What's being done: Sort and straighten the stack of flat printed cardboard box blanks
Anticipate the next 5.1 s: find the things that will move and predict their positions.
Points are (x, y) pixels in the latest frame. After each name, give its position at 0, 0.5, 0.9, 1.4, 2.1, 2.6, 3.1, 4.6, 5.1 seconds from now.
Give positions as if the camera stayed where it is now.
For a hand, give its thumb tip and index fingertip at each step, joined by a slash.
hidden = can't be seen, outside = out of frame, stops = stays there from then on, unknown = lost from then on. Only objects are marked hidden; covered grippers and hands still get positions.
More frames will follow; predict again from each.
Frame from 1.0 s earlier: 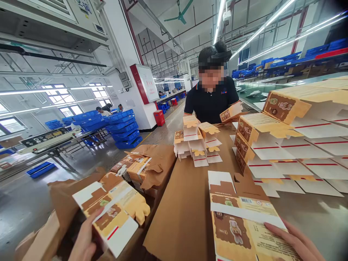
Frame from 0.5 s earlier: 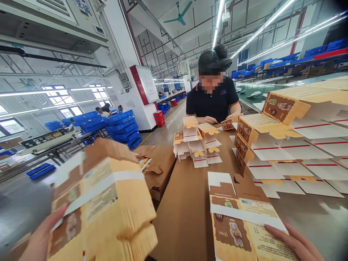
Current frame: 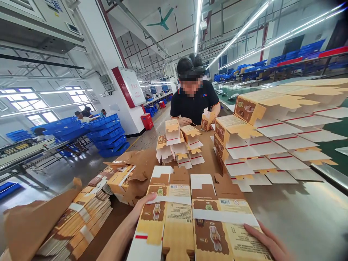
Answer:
bundle of flat printed box blanks: (163, 216) (174, 206) stops
white paper band: (224, 217) (224, 217) (230, 216) (205, 199) (205, 199) (205, 199) (205, 199) outside hidden
white paper band: (167, 199) (183, 196) (183, 196) (183, 196) (165, 199) (141, 192) (184, 198) stops
left hand: (159, 194)/(165, 198) (181, 194)/(183, 183) (236, 223)/(233, 226) (168, 188)/(166, 185) (175, 199)/(169, 203) (144, 182)/(140, 185) (216, 220)/(203, 190) unknown

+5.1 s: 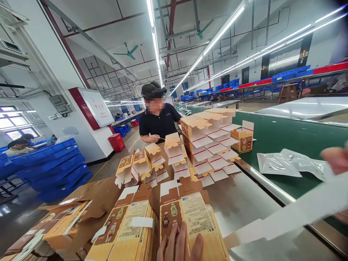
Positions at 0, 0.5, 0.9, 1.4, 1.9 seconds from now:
bundle of flat printed box blanks: (126, 228) (126, 228) (125, 245) (130, 237) (149, 232)
white paper band: (141, 222) (139, 223) (152, 203) (155, 166) (161, 132)

